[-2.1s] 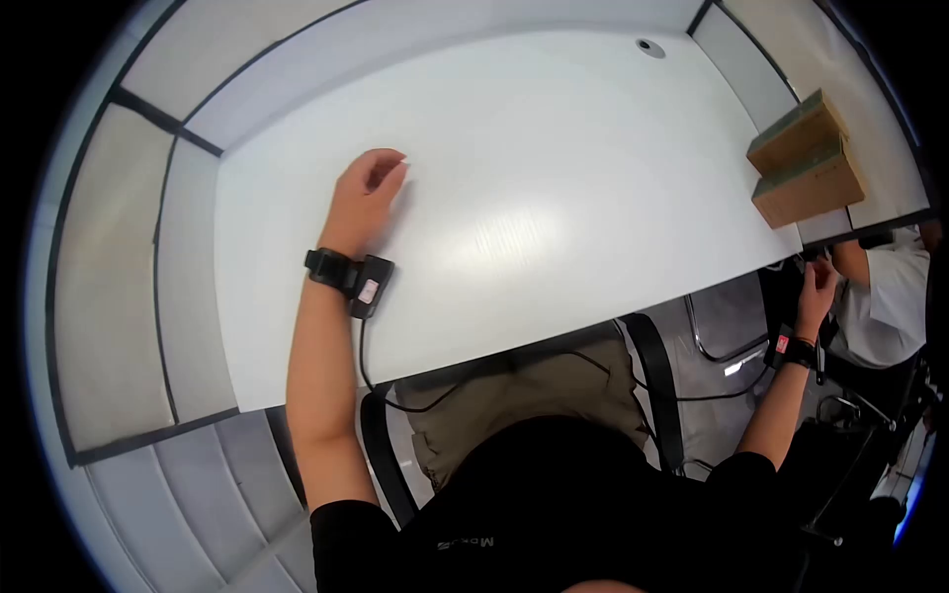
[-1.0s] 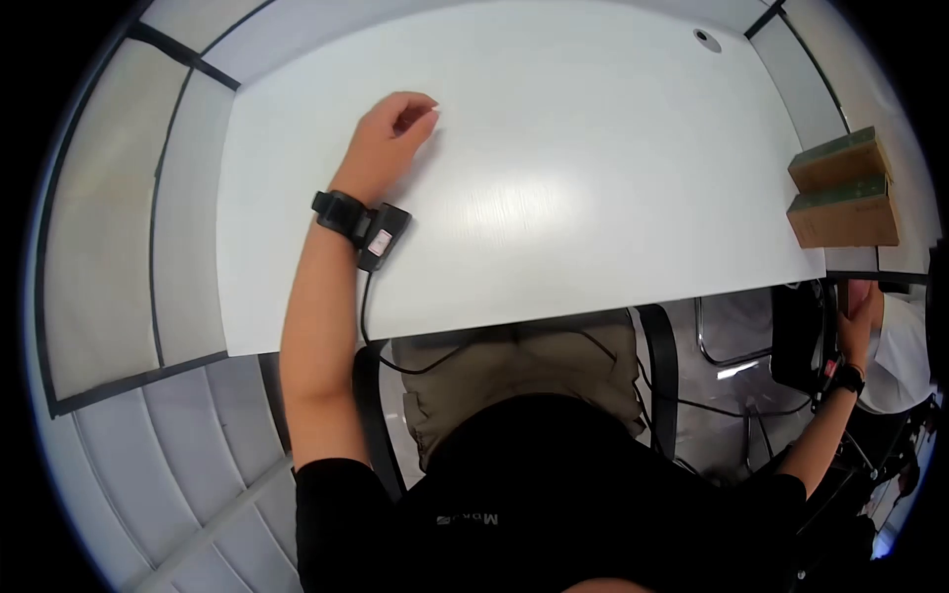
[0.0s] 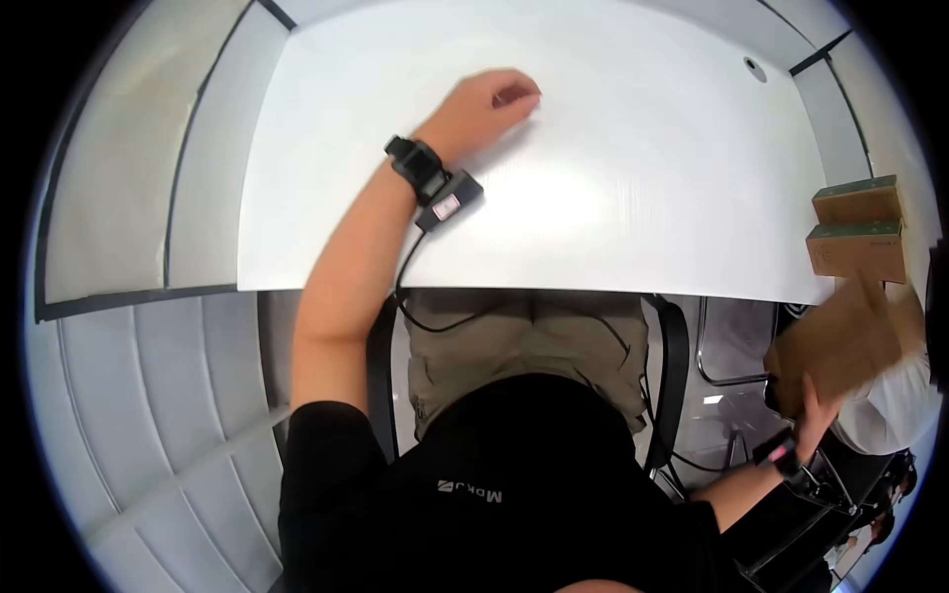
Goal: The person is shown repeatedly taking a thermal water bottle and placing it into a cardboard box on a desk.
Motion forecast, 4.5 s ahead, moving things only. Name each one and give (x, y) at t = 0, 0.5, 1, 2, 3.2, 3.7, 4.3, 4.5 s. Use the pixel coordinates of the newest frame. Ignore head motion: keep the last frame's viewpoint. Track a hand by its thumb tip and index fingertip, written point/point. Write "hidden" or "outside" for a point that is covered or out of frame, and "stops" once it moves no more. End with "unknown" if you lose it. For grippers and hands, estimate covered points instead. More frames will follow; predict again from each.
pink thermal bottle with grey lid: (756, 179) (549, 50) (541, 31) (695, 26) stops
brown and green cardboard box: (838, 344) (508, 58) (462, 67) (466, 75) (478, 59) (482, 64) (492, 63) (492, 63)
left hand: (534, 104)/(533, 97) (564, 125)/(524, 37) (432, 30)/(488, 32) (417, 20)/(493, 31) (457, 48)/(456, 37) (455, 48)/(458, 40) (459, 46)/(465, 43) (459, 45)/(467, 42)
right hand: (805, 378)/(830, 358) (616, 120)/(607, 50) (554, 52)/(537, 59) (635, 57)/(631, 53) (539, 136)/(522, 72) (544, 143)/(546, 42) (557, 134)/(548, 51) (549, 131)/(540, 49)

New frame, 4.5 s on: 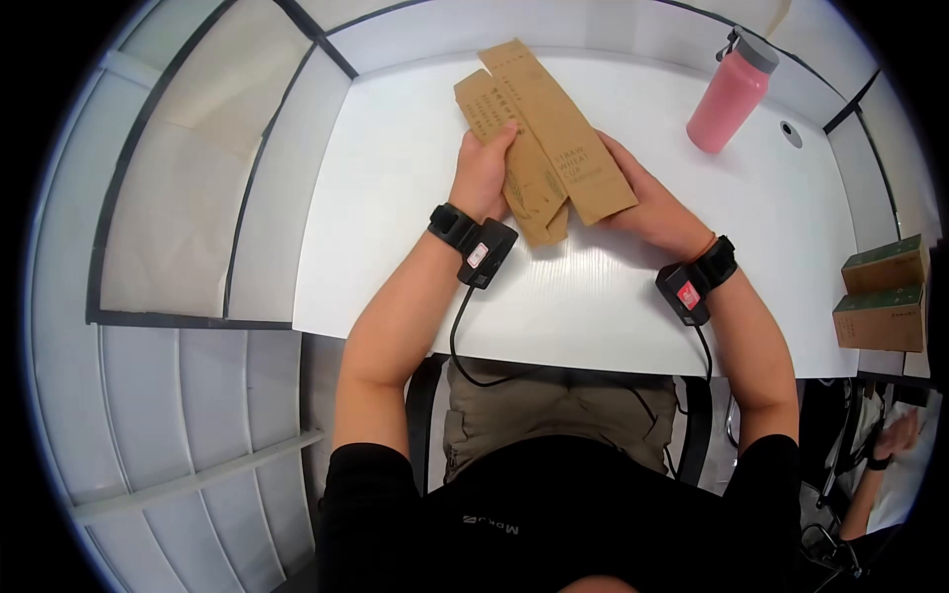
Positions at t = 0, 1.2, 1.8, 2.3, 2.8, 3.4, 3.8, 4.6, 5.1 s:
pink thermal bottle with grey lid: (731, 93) (731, 93) (731, 93) (731, 93) (731, 93) (731, 93) (731, 93) (726, 96) (691, 114)
brown and green cardboard box: (543, 142) (547, 132) (574, 105) (581, 104) (585, 107) (585, 107) (571, 96) (551, 92) (436, 90)
left hand: (512, 121)/(520, 116) (505, 113)/(511, 114) (576, 182)/(543, 113) (559, 154)/(544, 170) (554, 153)/(536, 175) (558, 151)/(533, 184) (544, 137)/(543, 170) (565, 159)/(570, 166) (518, 130)/(518, 125)
right hand: (593, 215)/(587, 129) (612, 201)/(607, 123) (630, 176)/(626, 113) (625, 165)/(618, 139) (625, 168)/(623, 173) (630, 159)/(647, 185) (691, 124)/(721, 122) (690, 130)/(718, 118) (651, 165)/(663, 126)

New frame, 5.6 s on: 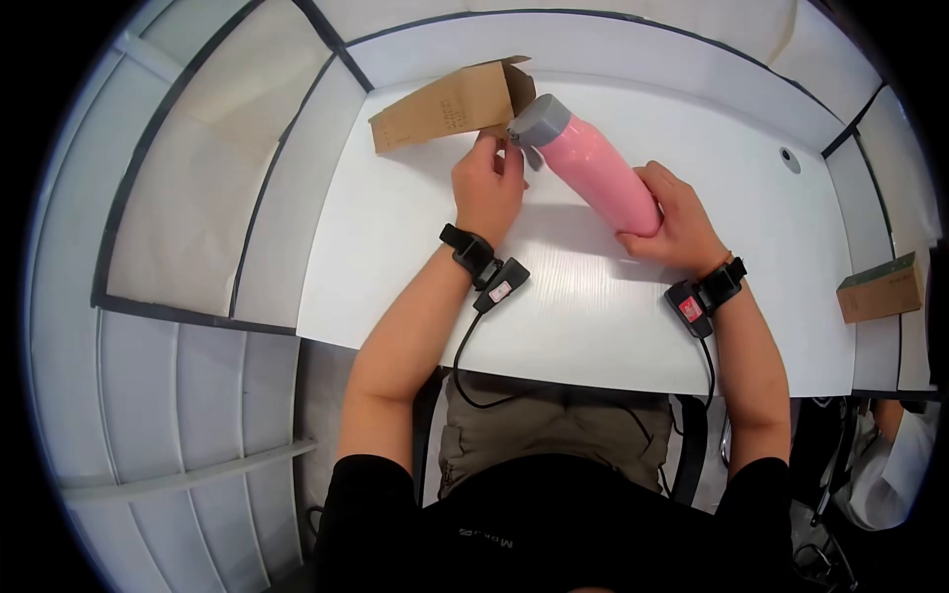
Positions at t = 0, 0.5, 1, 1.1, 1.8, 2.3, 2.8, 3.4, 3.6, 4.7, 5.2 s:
pink thermal bottle with grey lid: (593, 168) (600, 165) (600, 168) (605, 160) (621, 166) (619, 183) (622, 185) (607, 190) hidden hidden hidden
brown and green cardboard box: (452, 107) (459, 103) (464, 101) (465, 101) (496, 116) (531, 125) (555, 131) (582, 132) (580, 132) (565, 120) (565, 125)
left hand: (514, 145)/(512, 144) (521, 147)/(520, 131) (517, 147)/(521, 132) (522, 145)/(527, 136) (543, 161)/(540, 158) (570, 185)/(567, 182) (586, 203)/(583, 199) (587, 210)/(579, 205) (593, 223)/(582, 206) (594, 202)/(586, 136) (564, 191)/(595, 149)
right hand: (628, 231)/(625, 182) (635, 227)/(633, 176) (634, 226)/(632, 175) (636, 226)/(633, 173) (660, 178)/(661, 161) (624, 214)/(635, 159) (623, 198)/(657, 151) (639, 189)/(622, 144) (636, 187)/(618, 142) (619, 186)/(615, 133) (626, 185)/(615, 167)

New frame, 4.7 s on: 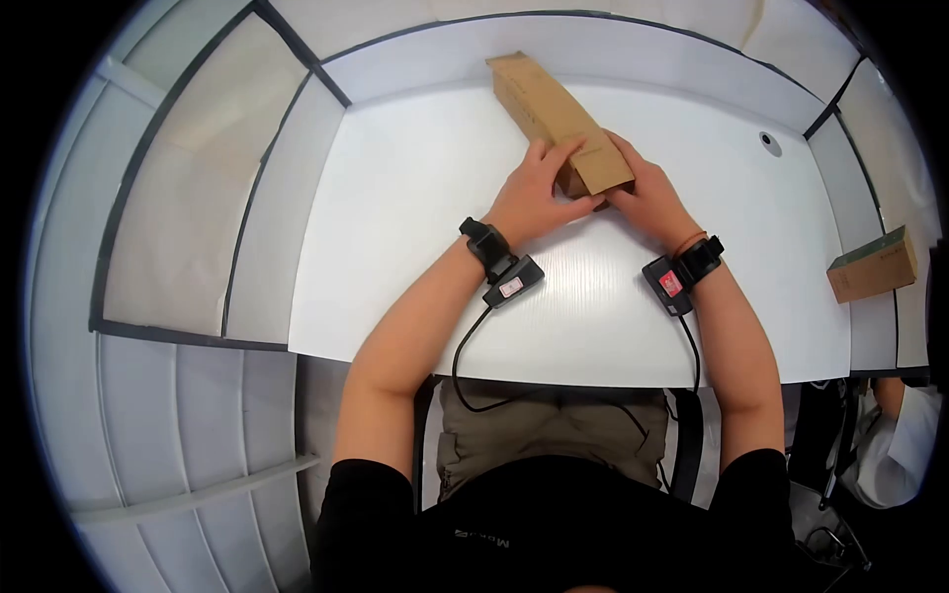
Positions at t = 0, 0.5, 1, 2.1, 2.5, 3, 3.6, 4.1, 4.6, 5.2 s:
brown and green cardboard box: (558, 125) (557, 130) (551, 127) (549, 126) (550, 125) (544, 117) (536, 113) (536, 109) (561, 130) (560, 132)
left hand: (588, 199)/(578, 139) (559, 191)/(586, 150) (565, 182)/(568, 134) (572, 183)/(572, 137) (586, 208)/(578, 136) (576, 188)/(562, 133) (568, 175)/(560, 132) (564, 171)/(558, 128) (588, 205)/(571, 137) (575, 205)/(568, 144)
right hand: (609, 184)/(603, 135) (616, 183)/(605, 166) (611, 198)/(598, 149) (607, 199)/(602, 163) (608, 174)/(608, 162) (602, 178)/(602, 164) (584, 164)/(598, 161) (582, 163)/(595, 160) (593, 186)/(607, 137) (604, 197)/(595, 136)

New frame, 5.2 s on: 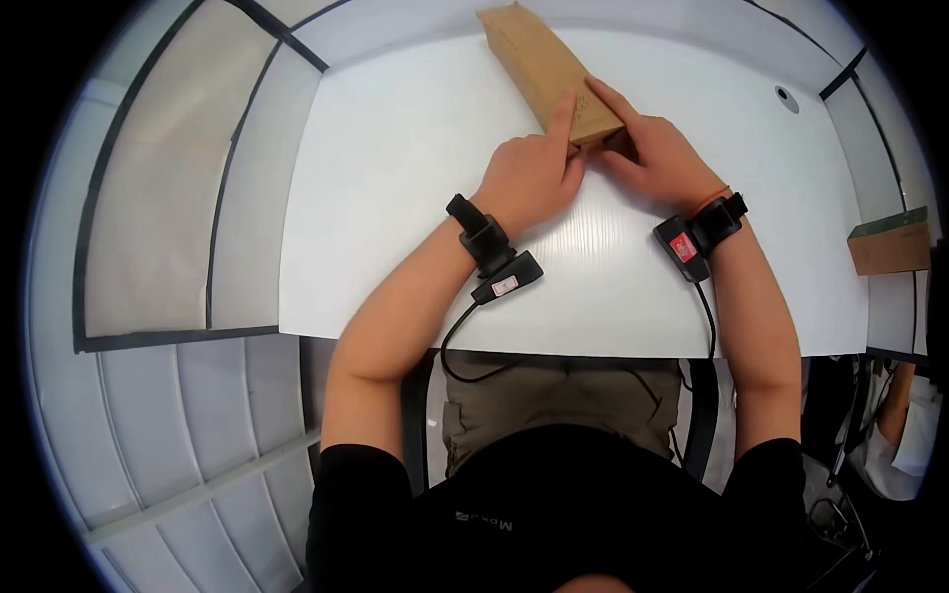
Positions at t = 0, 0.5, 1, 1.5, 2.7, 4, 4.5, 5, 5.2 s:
brown and green cardboard box: (549, 77) (549, 73) (551, 79) (554, 72) (610, 44) (593, 72) (597, 77) (599, 89) (597, 91)
left hand: (572, 163)/(560, 91) (576, 150)/(569, 86) (573, 155)/(566, 96) (572, 142)/(566, 84) (586, 149)/(574, 66) (590, 128)/(513, 20) (614, 18)/outside (612, 21)/outside (596, 20)/outside
right hand: (608, 154)/(593, 80) (605, 143)/(586, 80) (609, 144)/(589, 78) (605, 134)/(584, 71) (594, 149)/(634, 50) (626, 122)/(659, 47) outside outside (629, 1)/outside

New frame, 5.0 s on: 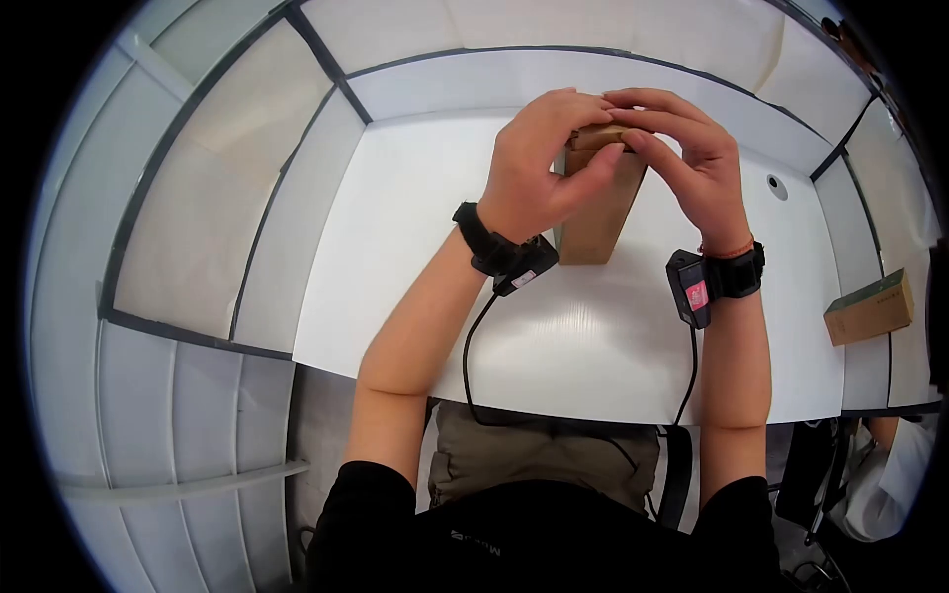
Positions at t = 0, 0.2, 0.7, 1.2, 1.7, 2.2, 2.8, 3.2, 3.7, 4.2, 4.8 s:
brown and green cardboard box: (601, 193) (599, 194) (601, 174) (604, 183) (836, 332) (865, 360) stops
flattened brown cardboard box: hidden hidden hidden hidden hidden hidden hidden hidden hidden (849, 496) (631, 188)
left hand: (612, 153)/(610, 118) (602, 151)/(600, 123) (602, 161)/(592, 115) (551, 246)/(564, 205) (532, 227)/(543, 213) (535, 226)/(545, 215) (534, 226)/(544, 218) (536, 228)/(545, 220) (534, 229)/(544, 219) (537, 229)/(546, 221) (586, 274)/(561, 197)
right hand: (631, 137)/(612, 111) (626, 138)/(606, 121) (622, 143)/(617, 101) (593, 259)/(611, 207) (789, 358)/(810, 339) (827, 378)/(840, 366) (854, 417)/(878, 404) (855, 408)/(860, 407) (869, 404)/(879, 398) (827, 518)/(825, 503) (635, 262)/(654, 219)

